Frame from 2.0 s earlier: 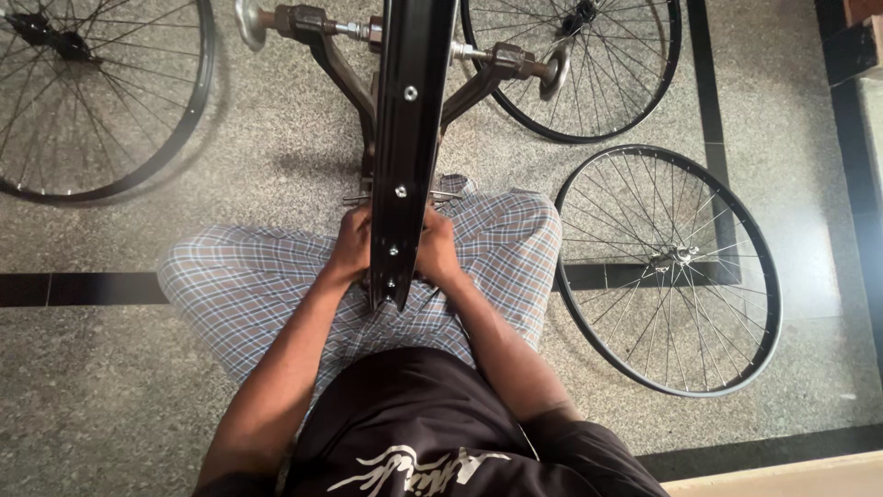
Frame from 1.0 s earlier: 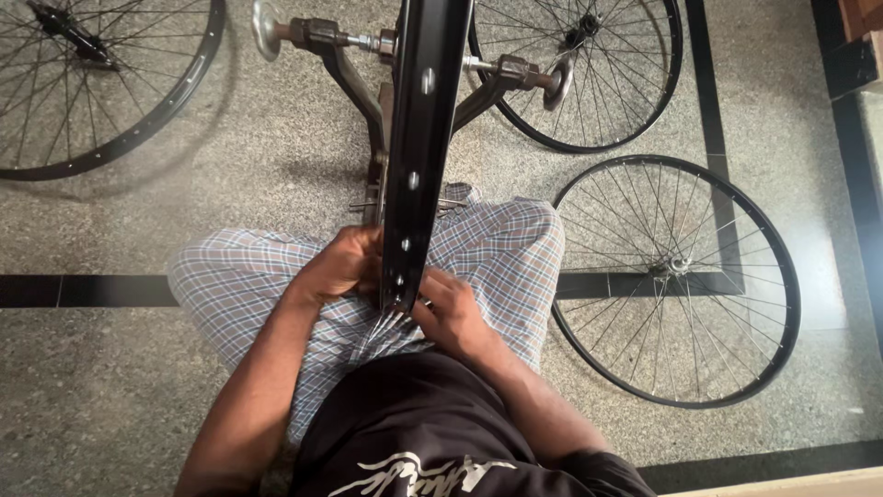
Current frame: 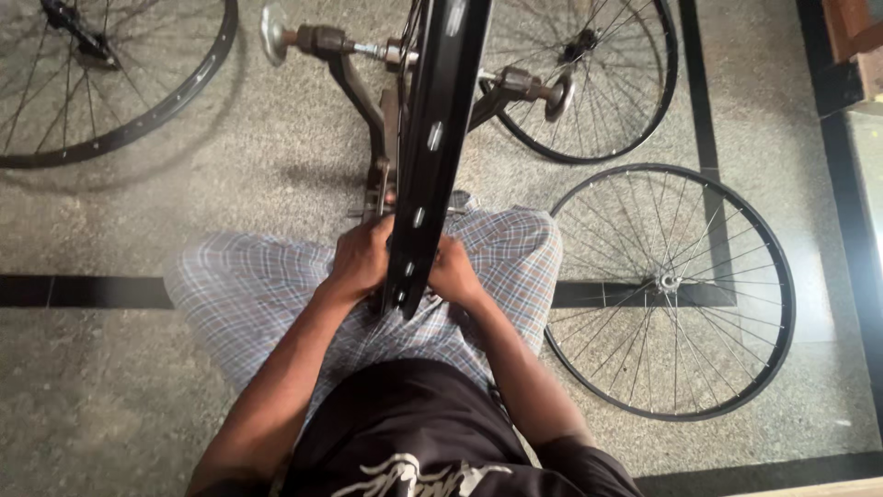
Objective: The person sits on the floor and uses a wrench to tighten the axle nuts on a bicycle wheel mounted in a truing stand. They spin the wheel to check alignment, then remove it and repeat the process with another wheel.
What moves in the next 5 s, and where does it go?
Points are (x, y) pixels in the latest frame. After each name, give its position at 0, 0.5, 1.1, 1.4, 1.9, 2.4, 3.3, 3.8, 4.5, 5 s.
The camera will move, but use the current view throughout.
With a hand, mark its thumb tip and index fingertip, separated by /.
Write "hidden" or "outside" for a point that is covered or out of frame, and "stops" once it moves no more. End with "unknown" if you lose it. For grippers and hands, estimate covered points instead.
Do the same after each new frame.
black spoked bicycle wheel: (433, 138) (422, 135) (427, 142) (427, 135) (427, 134) (415, 131) (414, 134) (403, 132) (411, 135) (421, 134)
small silver ring spoke wrench: hidden hidden hidden hidden (438, 294) (437, 266) (435, 221) (421, 228) (436, 318) (441, 318)
left hand: (410, 237)/(404, 217) (404, 209)/(404, 168) (402, 240)/(397, 244) (407, 230)/(400, 227) (381, 270)/(403, 261) (420, 247)/(411, 235) (427, 231)/(421, 201) (406, 227)/(403, 215) (411, 248)/(422, 247) (412, 257)/(396, 242)
right hand: (415, 258)/(412, 241) (424, 228)/(419, 220) (415, 253)/(411, 236) (421, 259)/(421, 255) (410, 304)/(408, 292) (417, 253)/(412, 233) (438, 225)/(430, 198) (407, 227)/(406, 222) (394, 319)/(404, 297) (405, 300)/(403, 291)

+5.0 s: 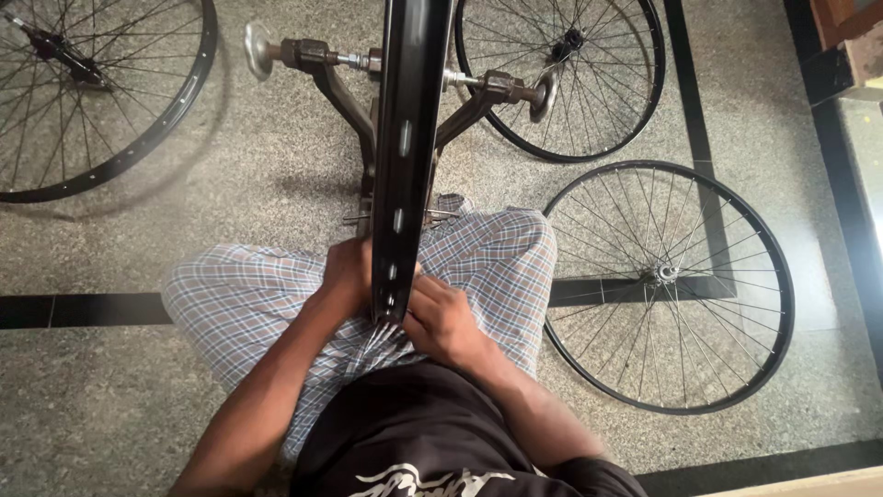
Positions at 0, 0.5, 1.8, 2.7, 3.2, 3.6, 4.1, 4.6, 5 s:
black spoked bicycle wheel: (406, 146) (402, 142) (413, 146) (416, 142) (413, 133) (424, 136) stops
small silver ring spoke wrench: (432, 325) (437, 325) hidden (445, 193) hidden hidden hidden hidden hidden
left hand: (405, 268)/(388, 254) (378, 281)/(408, 278) (395, 241)/(394, 226) (399, 222)/(373, 171) (352, 121)/outside (337, 239)/(384, 220) (372, 257)/(370, 255) (375, 272)/(373, 248) (378, 272)/(377, 248)
right hand: (397, 310)/(394, 301) (393, 334)/(406, 316) (411, 263)/(402, 244) (450, 188)/(447, 176) (438, 177)/(437, 170) (442, 178)/(437, 174) (444, 172)/(445, 161) (435, 180)/(434, 177) (435, 178)/(433, 176)

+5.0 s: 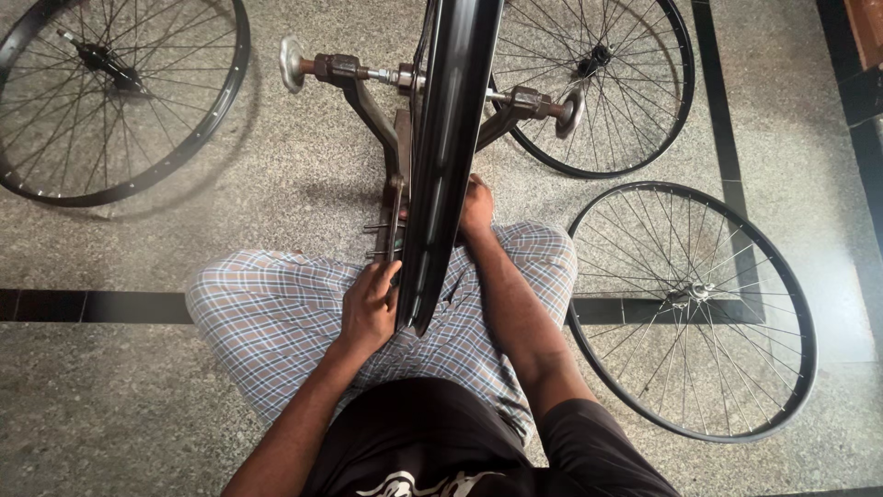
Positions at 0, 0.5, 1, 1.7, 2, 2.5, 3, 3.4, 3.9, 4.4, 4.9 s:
left hand: (396, 283)/(397, 260) (399, 283)/(396, 259) (402, 283)/(398, 258) (405, 289)/(399, 258) (404, 285)/(398, 257) (405, 303)/(410, 302) (368, 296)/(393, 275) (387, 250)/(394, 240) (331, 350)/(369, 285) (411, 342)/(393, 296) (413, 331)/(398, 321)

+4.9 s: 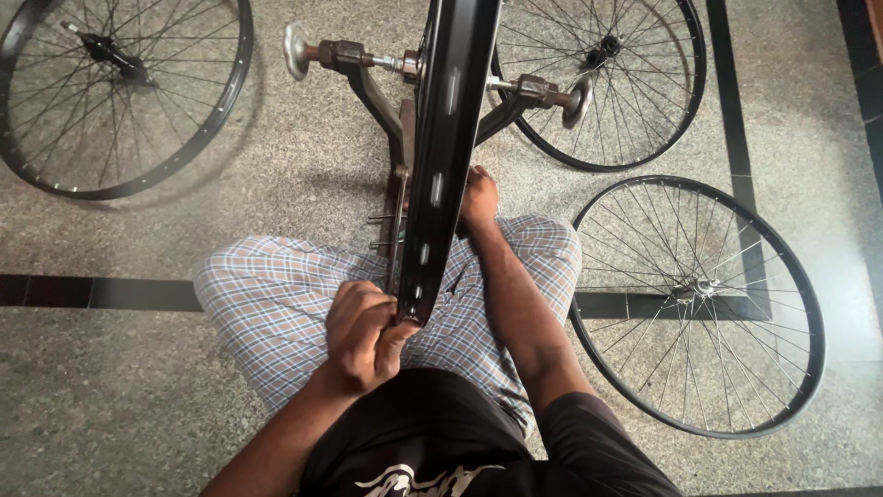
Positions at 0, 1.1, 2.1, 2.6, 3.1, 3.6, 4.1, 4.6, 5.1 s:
black spoked bicycle wheel: (443, 146) (440, 149) (424, 149) (425, 148) (423, 152) (436, 156) (430, 145) (415, 146) (429, 149)
small silver ring spoke wrench: hidden hidden hidden hidden hidden (460, 311) (447, 268) (436, 234) hidden
left hand: (416, 325)/(401, 315) (408, 322)/(405, 317) (407, 230)/(418, 224) (410, 228)/(421, 229) (432, 264)/(417, 256) (413, 291)/(424, 269) (430, 234)/(418, 203) (435, 207)/(432, 209) (407, 225)/(421, 230)
right hand: (458, 177)/(459, 172) (462, 185)/(470, 173) (420, 232)/(422, 213) (429, 234)/(420, 221) (429, 276)/(429, 267) (424, 320)/(421, 313) (423, 259)/(419, 249) (442, 238)/(433, 218) (422, 235)/(421, 225)

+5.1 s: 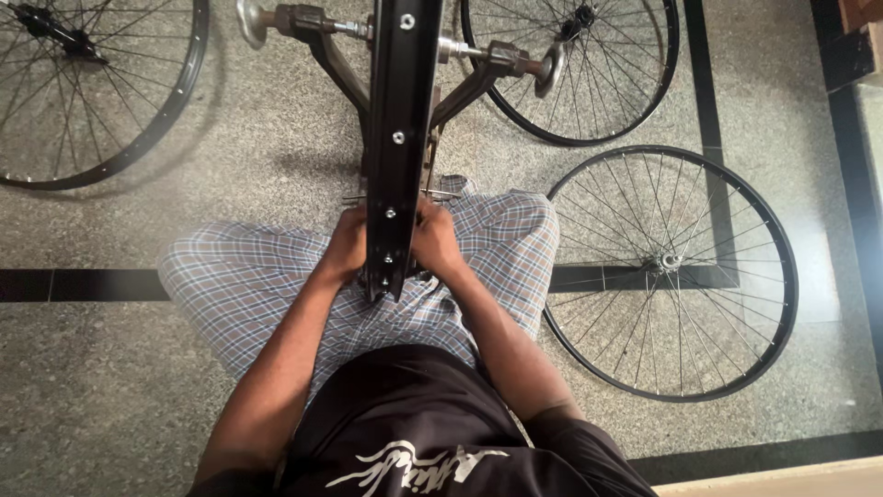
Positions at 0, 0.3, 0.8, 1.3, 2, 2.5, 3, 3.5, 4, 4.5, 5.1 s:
small silver ring spoke wrench: hidden hidden hidden hidden (424, 207) hidden hidden hidden hidden hidden (453, 192)
left hand: (380, 204)/(396, 209) (392, 219)/(400, 226) (397, 242)/(402, 237) (403, 230)/(393, 216) (400, 232)/(395, 211) (398, 224)/(389, 208) (386, 235)/(395, 228) (401, 235)/(386, 229) (385, 260)/(385, 257) (387, 208)/(385, 184) (388, 225)/(385, 183)
right hand: (397, 215)/(395, 204) (417, 223)/(408, 221) (397, 267)/(397, 250) (399, 246)/(394, 230) (438, 208)/(429, 186) (402, 223)/(401, 220) (401, 239)/(389, 222) (403, 255)/(403, 245) (398, 294)/(388, 277) (400, 237)/(397, 224) (455, 204)/(455, 177)

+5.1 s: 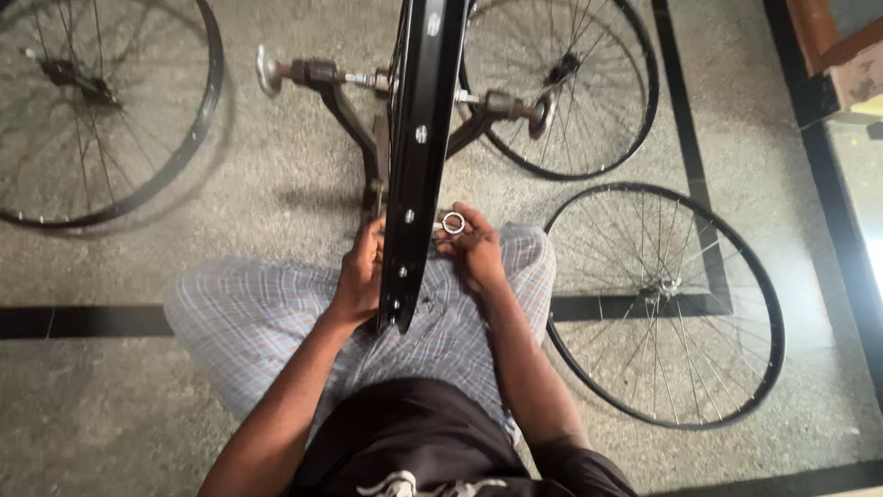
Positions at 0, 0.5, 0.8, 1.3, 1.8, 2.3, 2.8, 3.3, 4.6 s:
left hand: (393, 255)/(389, 215) (365, 151)/(364, 132) (366, 48)/(379, 19) (360, 205)/(407, 131) (346, 268)/(355, 275) (371, 280)/(368, 271) (374, 282)/(373, 259) (383, 283)/(377, 259) (384, 334)/(368, 285)
right hand: (454, 234)/(454, 208) (435, 199)/(438, 192) (436, 193)/(437, 186) (436, 193)/(431, 190) (434, 184)/(430, 184) (427, 189)/(425, 187) (434, 185)/(431, 177) stops

